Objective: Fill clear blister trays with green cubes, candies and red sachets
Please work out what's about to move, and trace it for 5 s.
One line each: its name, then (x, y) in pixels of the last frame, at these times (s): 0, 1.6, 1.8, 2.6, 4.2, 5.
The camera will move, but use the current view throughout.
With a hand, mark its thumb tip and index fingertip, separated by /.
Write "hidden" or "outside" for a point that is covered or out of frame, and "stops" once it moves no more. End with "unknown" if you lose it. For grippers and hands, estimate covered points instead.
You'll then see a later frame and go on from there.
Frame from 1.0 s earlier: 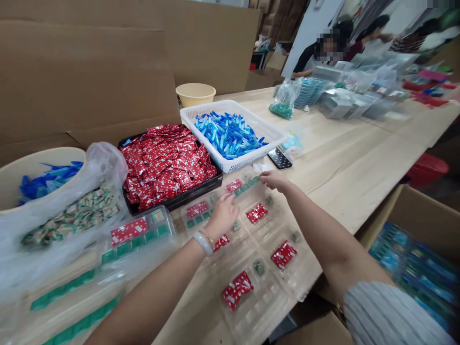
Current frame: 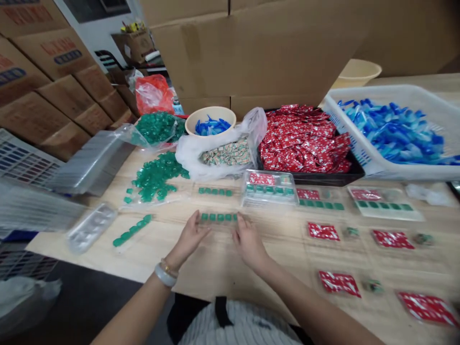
clear blister tray with green cubes: (218, 218) (396, 244) (407, 245) (401, 244) stops
clear blister tray with green cubes: (216, 192) hidden (234, 217) (343, 237) hidden (447, 313)
clear blister tray with green cubes: (132, 230) (132, 230) (132, 230) hidden (137, 227) (193, 246)
right hand: (234, 227)/(233, 213) (437, 250)/(457, 244) (402, 232)/(408, 222) (388, 292)/(362, 282) unknown

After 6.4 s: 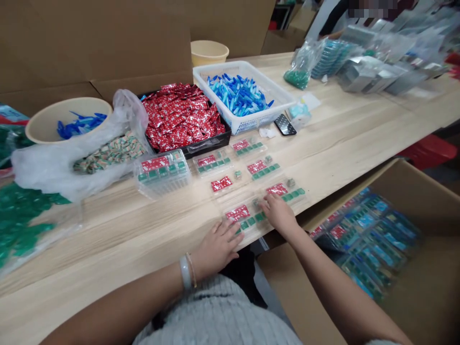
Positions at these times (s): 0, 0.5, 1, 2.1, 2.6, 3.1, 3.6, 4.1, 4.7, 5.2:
clear blister tray: hidden hidden hidden hidden hidden hidden hidden outside (75, 282) (81, 276)
left hand: (238, 257)/(246, 237) (168, 241)/(166, 218) outside (5, 341)/outside (4, 342)/outside outside (2, 334)/outside outside outside (20, 238)/(24, 231)
right hand: (261, 203)/(263, 203) (229, 214)/(230, 210) (36, 261)/(33, 256) (1, 320)/(3, 322) (20, 325)/(17, 333) (11, 328)/(7, 330) outside outside (77, 246)/(94, 242) (10, 241)/(23, 234)

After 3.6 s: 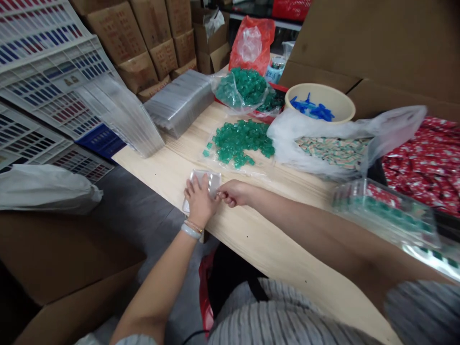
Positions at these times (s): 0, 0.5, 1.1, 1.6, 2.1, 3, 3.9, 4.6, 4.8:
stack of empty clear blister trays: (203, 193) (200, 194) (207, 184) stops
clear blister tray: hidden (211, 189) (276, 218) (282, 218) stops
green cube: hidden hidden hidden (261, 158) (265, 166) (273, 182) hidden (278, 198) (278, 198)
green cube: hidden hidden hidden hidden hidden hidden (280, 197) (285, 206) (283, 206)
left hand: (218, 196)/(206, 175) (217, 196)/(203, 175) (241, 166)/(242, 162) (260, 157)/(258, 153) (259, 159)/(258, 158) (284, 185)/(279, 179) (283, 199)/(287, 198) (264, 170)/(262, 162) (259, 166)/(258, 161)
right hand: (219, 194)/(221, 196) (212, 187)/(217, 190) (288, 195)/(290, 200) (264, 157)/(261, 156) (276, 204)/(272, 206) (282, 193)/(277, 188) (285, 200)/(281, 203) (288, 210)/(282, 207) (281, 210)/(277, 212)

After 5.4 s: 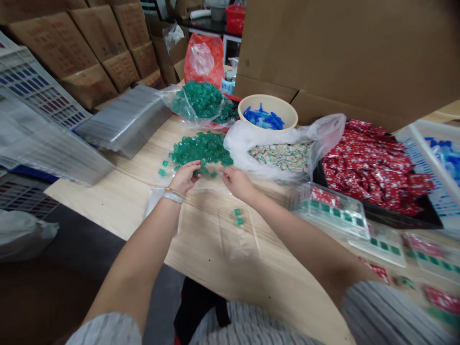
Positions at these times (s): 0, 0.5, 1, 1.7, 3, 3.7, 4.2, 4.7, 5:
green cube: hidden hidden hidden (242, 198) (240, 228) stops
green cube: hidden hidden hidden hidden hidden hidden (253, 211) (250, 224) (248, 230)
left hand: (201, 167)/(201, 163) (199, 159)/(199, 157) (221, 170)/(219, 169) (240, 203)/(246, 196) (234, 224)/(236, 224) (238, 209)/(238, 203) (233, 209)/(235, 205) (240, 237)/(241, 228) (239, 233)/(240, 228)
right hand: (225, 180)/(220, 177) (212, 163)/(216, 162) (218, 169)/(223, 167) (250, 203)/(247, 204) (242, 233)/(238, 230) (240, 213)/(236, 207) (254, 211)/(252, 206) (254, 246)/(241, 234) (254, 249)/(242, 243)

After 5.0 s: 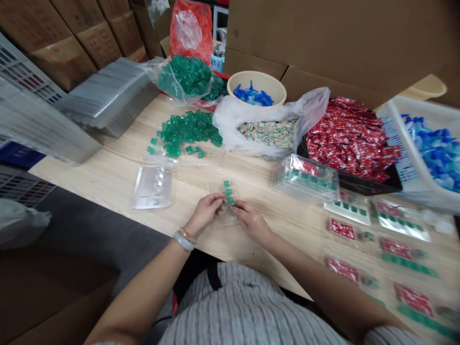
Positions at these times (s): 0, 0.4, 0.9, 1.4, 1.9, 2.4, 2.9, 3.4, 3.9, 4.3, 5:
green cube: (234, 199) (233, 208) (230, 208) stops
green cube: hidden hidden hidden hidden hidden hidden hidden (216, 161) (233, 217) stops
left hand: (225, 200)/(227, 197) (224, 208)/(229, 199) (224, 205)/(228, 196) (226, 192)/(232, 182) (218, 178)/(218, 174) (194, 150)/(198, 146) (181, 129)/(182, 125) (220, 165)/(222, 159) (221, 212)/(228, 207) (232, 219)/(234, 219) (231, 223)/(232, 217)
right hand: (239, 214)/(228, 210) (238, 212)/(230, 206) (238, 204)/(230, 199) (230, 190)/(227, 192) (222, 182)/(221, 185) (205, 77)/(213, 86) (209, 73)/(208, 73) (218, 165)/(214, 163) (232, 222)/(230, 220) (244, 214)/(239, 209) (241, 204)/(239, 199)

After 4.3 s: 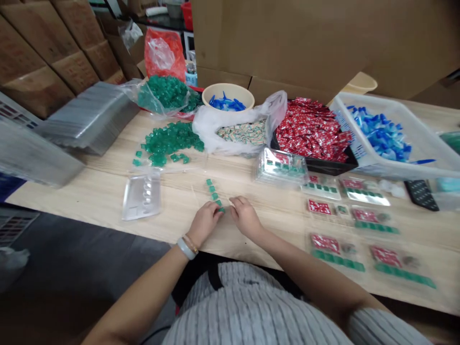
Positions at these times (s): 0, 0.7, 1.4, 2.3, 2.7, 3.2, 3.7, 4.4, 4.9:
clear blister tray: (214, 196) (211, 195) (333, 211) (320, 211) (307, 210) (303, 208) (307, 207) (277, 216) (266, 214)
green cube: (209, 182) (205, 180) hidden hidden (286, 209) (283, 207) (286, 204) (256, 211) (247, 213)
green cube: (212, 189) (208, 187) hidden hidden (296, 211) (292, 210) (295, 206) (265, 215) (257, 216)
green cube: (215, 196) (212, 195) hidden hidden (306, 213) (301, 212) (304, 209) (275, 220) (266, 219)
green cube: (218, 202) (216, 203) hidden hidden (318, 216) (312, 213) (316, 211) (287, 224) (277, 221)
green cube: (222, 210) (222, 212) hidden hidden (333, 220) (328, 215) (330, 212) (303, 226) (291, 222)
left hand: (221, 213)/(223, 213) (220, 217)/(221, 212) (330, 208)/(316, 202) (309, 207)/(302, 193) (300, 205)/(297, 193) (294, 199)/(290, 195) (298, 197)/(294, 195) (268, 198)/(263, 196) (259, 201)/(254, 199)
right hand: (231, 207)/(227, 204) (228, 199)/(226, 195) (356, 233)/(348, 218) (349, 218)/(345, 218) (340, 207)/(332, 207) (329, 203)/(322, 204) (333, 210)/(328, 208) (318, 195)/(312, 198) (326, 200)/(325, 201)

